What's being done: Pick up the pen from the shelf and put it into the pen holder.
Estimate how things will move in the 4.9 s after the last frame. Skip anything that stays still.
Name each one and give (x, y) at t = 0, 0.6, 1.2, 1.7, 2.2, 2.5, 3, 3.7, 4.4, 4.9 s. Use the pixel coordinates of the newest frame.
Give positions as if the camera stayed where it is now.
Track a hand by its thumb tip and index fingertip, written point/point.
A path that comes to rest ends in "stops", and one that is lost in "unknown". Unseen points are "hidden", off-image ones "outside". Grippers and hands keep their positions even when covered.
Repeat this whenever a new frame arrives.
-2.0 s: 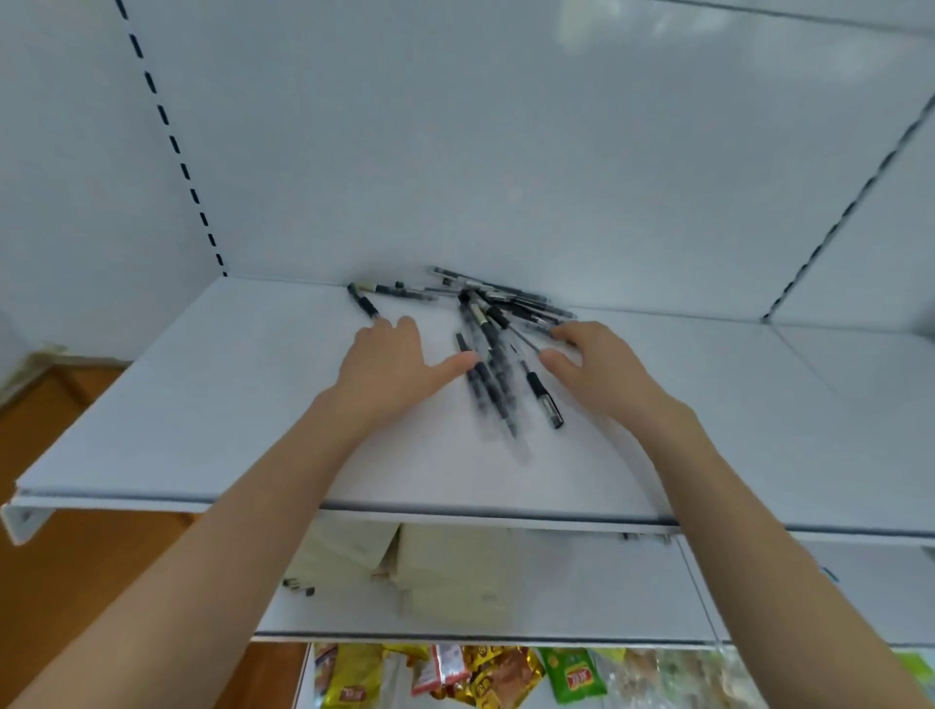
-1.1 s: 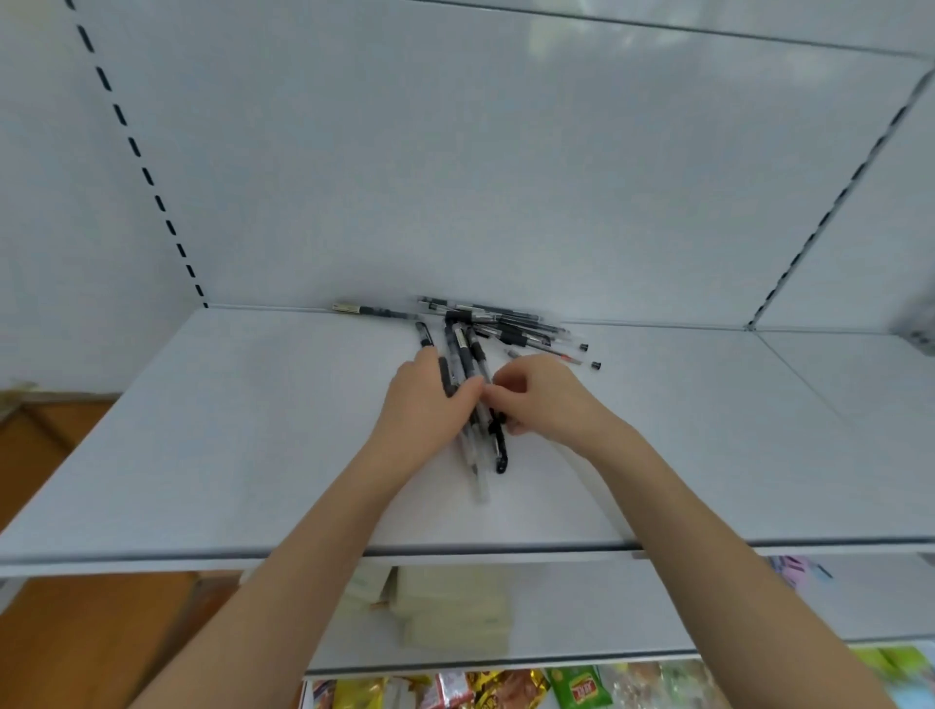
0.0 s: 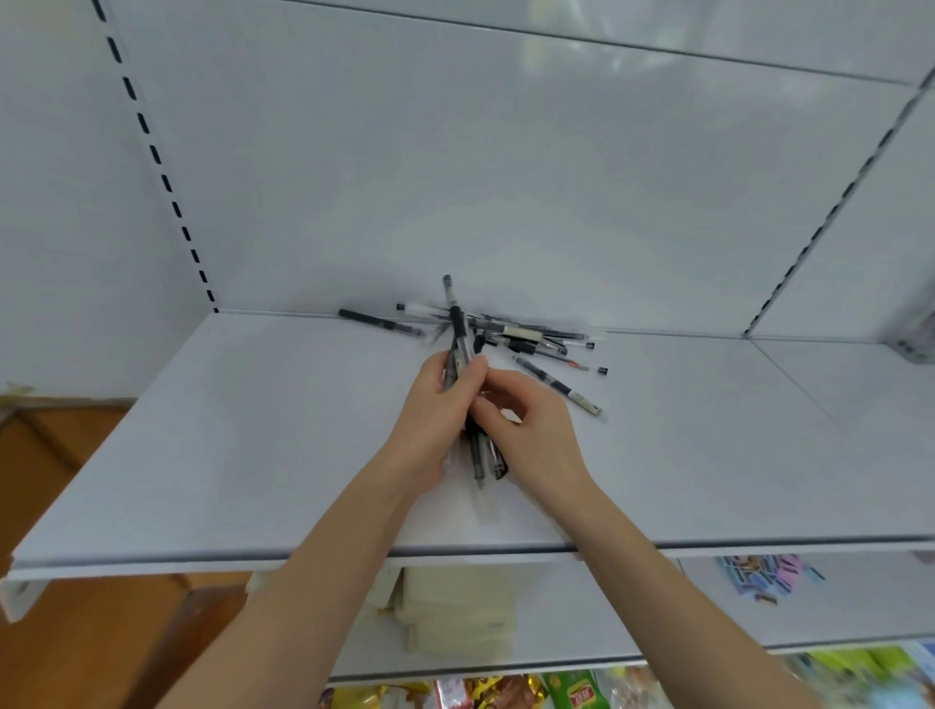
bunch of black pens: (469, 405) (464, 414) (462, 404) (452, 391) (509, 398) (702, 442) outside outside outside outside
black pen with clear cap: (558, 386) (543, 374) (591, 304) (551, 321) (697, 373) outside outside outside outside outside
left hand: (483, 356)/(485, 360) (485, 385)/(478, 375) (480, 373)/(475, 344) (479, 360)/(469, 351) (539, 359)/(524, 371) (729, 410)/(718, 418) outside outside outside outside
right hand: (472, 393)/(459, 372) (541, 356)/(548, 346) (588, 296)/(584, 300) (544, 311)/(541, 318) (699, 365)/(689, 330) (915, 404)/(894, 399) outside outside outside outside

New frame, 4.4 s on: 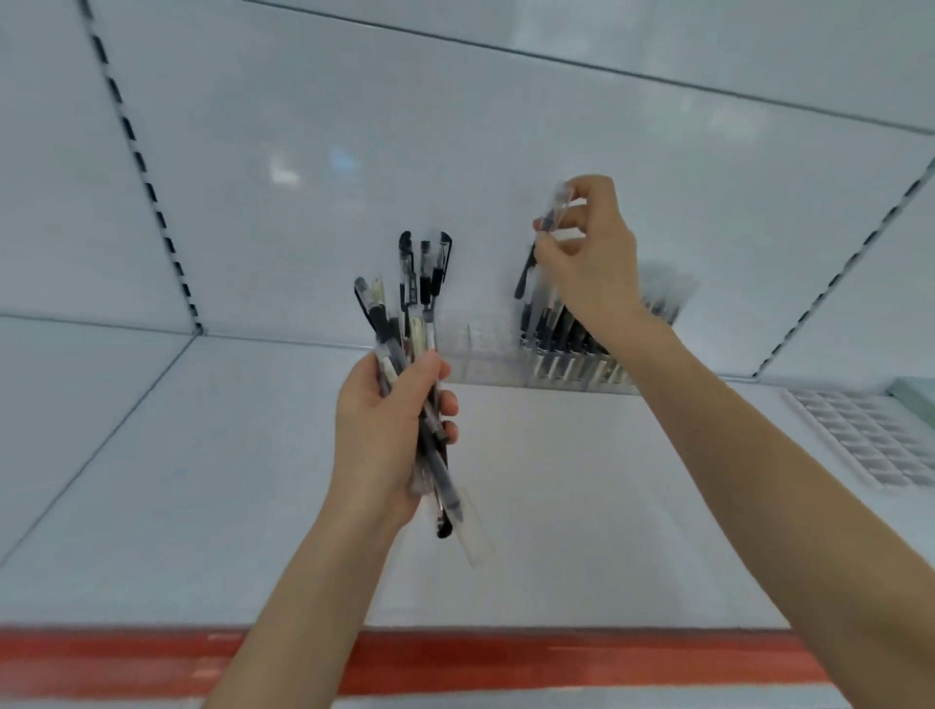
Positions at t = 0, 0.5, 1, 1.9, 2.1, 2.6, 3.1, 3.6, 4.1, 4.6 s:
bunch of black pens: (413, 406) (445, 405) (437, 399) (426, 401) (429, 403) stops
black pen with clear cap: (541, 246) (578, 227) (552, 282) (561, 320) (588, 293) (591, 295) (597, 264) (546, 283) (543, 292) (553, 312)
left hand: (437, 352)/(433, 358) (458, 351)/(455, 359) (452, 346)/(448, 350) (444, 351)/(441, 356) (445, 353)/(442, 359) stops
right hand: (543, 231)/(557, 196) (577, 193)/(585, 176) (539, 237)/(538, 233) (529, 252)/(526, 253) (560, 214)/(557, 212) (547, 234)/(539, 233) (581, 158)/(587, 184) (544, 210)/(549, 200) (539, 231)/(549, 220) (544, 248)/(542, 245)

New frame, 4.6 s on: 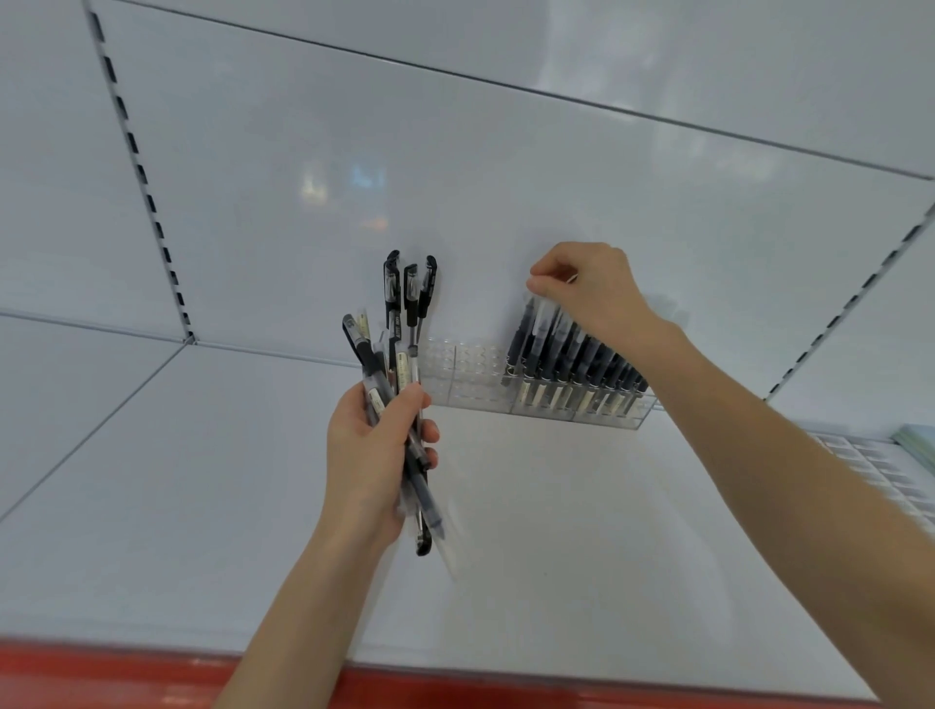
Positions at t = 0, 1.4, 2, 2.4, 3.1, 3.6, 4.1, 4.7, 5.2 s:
bunch of black pens: (400, 433) (424, 440) (366, 447) (330, 450) (332, 449) (355, 445) (387, 450) stops
clear pen with black cap: hidden (457, 447) (432, 393) (470, 283) (416, 325) (411, 316) hidden hidden hidden
black pen with clear cap: hidden hidden hidden hidden hidden (381, 424) (457, 380) (539, 307) (533, 320)
left hand: (420, 383)/(413, 383) (453, 400)/(451, 386) (400, 403)/(390, 395) (350, 402)/(347, 398) (353, 412)/(357, 397) (383, 408)/(377, 389) (424, 411)/(410, 399) (406, 402)/(408, 400) (405, 405)/(405, 403)
right hand: (532, 275)/(531, 273) (459, 357)/(461, 342) (438, 396)/(429, 369) (462, 284)/(464, 271) (415, 320)/(420, 325) (398, 334)/(401, 361) (489, 311)/(491, 283) (537, 286)/(560, 236) (541, 278)/(536, 223)

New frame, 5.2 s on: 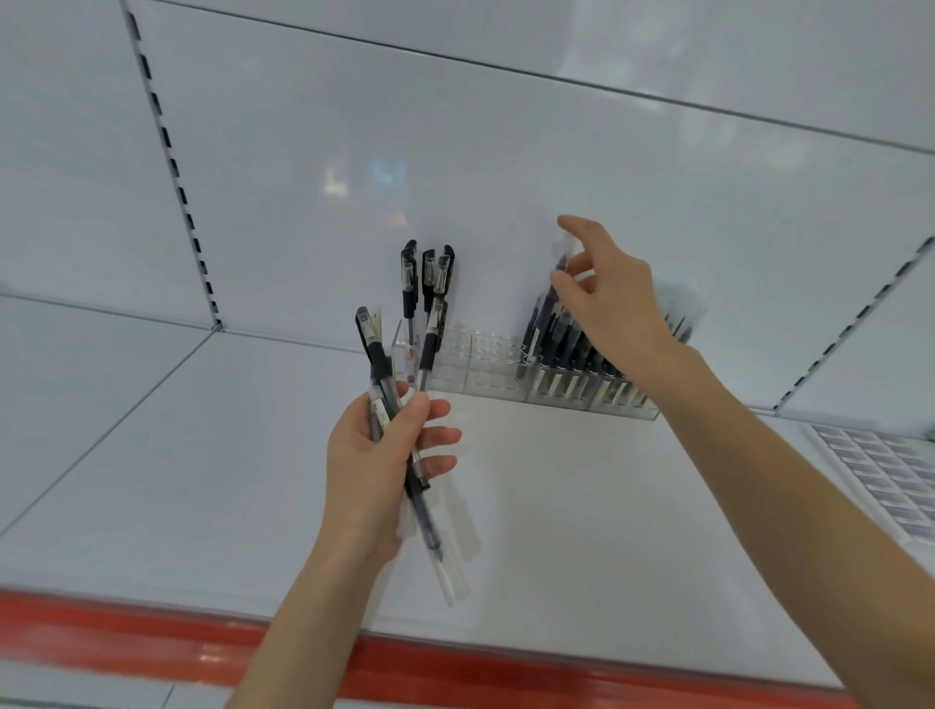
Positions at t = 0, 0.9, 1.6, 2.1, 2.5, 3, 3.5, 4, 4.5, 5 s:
bunch of black pens: (400, 430) (418, 432) (377, 424) (367, 425) (381, 425) (377, 428) (412, 429) (381, 432) stops
black pen with clear cap: (548, 307) (538, 335) hidden hidden hidden hidden hidden hidden hidden hidden
clear pen with black cap: (425, 365) (450, 364) (497, 266) (455, 306) stops
black pen with clear cap: hidden hidden hidden hidden hidden hidden (445, 391) (452, 362) (540, 253) (530, 279)
left hand: (421, 388)/(421, 386) (442, 393)/(443, 384) (392, 380)/(395, 399) (378, 382)/(389, 400) (399, 386)/(411, 391) (399, 396)/(406, 399) (431, 393)/(446, 384) (407, 385)/(421, 390) (405, 384)/(408, 405) (402, 393)/(406, 405)
right hand: (557, 266)/(552, 210) (556, 286)/(552, 248) (518, 211)/(526, 189) (465, 250)/(465, 252) (468, 245)/(473, 257) (467, 243)/(459, 237) (439, 326)/(443, 330) (466, 329)/(460, 315) (538, 216)/(560, 152) (530, 234)/(536, 205)

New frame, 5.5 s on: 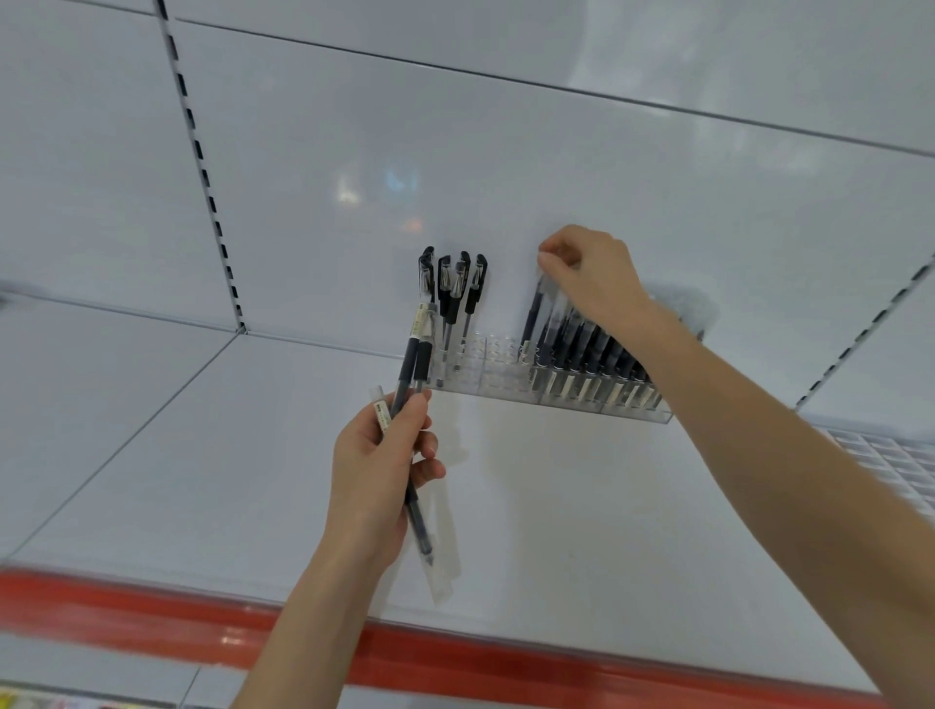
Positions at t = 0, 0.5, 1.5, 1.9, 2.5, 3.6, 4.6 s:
clear pen with black cap: (421, 376) (440, 369) (495, 280) (467, 315) (452, 321) stops
black pen with clear cap: hidden hidden (396, 372) (408, 371) (459, 343) (542, 268) (539, 317)
black pen with clear cap: hidden hidden hidden hidden (398, 495) (397, 467) (442, 432)
left hand: (423, 390)/(437, 399) (435, 391)/(448, 391) (399, 394)/(418, 391) (400, 399)/(407, 393) (411, 388)/(417, 386) (376, 376)/(400, 366) (399, 371)/(399, 363)
right hand: (544, 251)/(538, 249) (548, 262)/(538, 268) (522, 225)/(521, 216) (476, 267)/(474, 265) (499, 300)/(498, 289) (534, 239)/(536, 231) (547, 260)/(543, 263)

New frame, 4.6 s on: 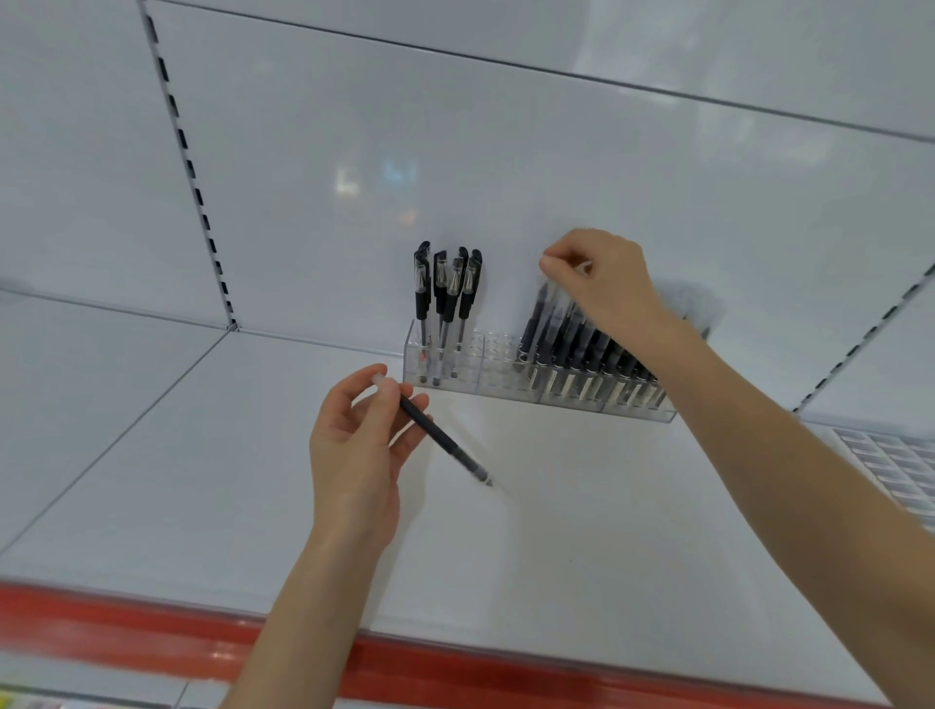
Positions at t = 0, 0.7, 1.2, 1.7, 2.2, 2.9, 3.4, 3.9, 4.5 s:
black pen with clear cap: (438, 436) (464, 386) (559, 310) (545, 318) (541, 308) (544, 308) (539, 312) (540, 310) (535, 334)
left hand: (393, 372)/(393, 364) (395, 367)/(389, 362) (496, 469)/(479, 423) (494, 492)/(476, 449) stops
right hand: (547, 255)/(543, 258) (525, 345)/(520, 356) (603, 255)/(611, 242) (568, 256)/(567, 248) (549, 246)/(550, 239) (555, 244)/(559, 236) (545, 248)/(547, 239) (546, 241)/(560, 232) (544, 270)/(548, 273)

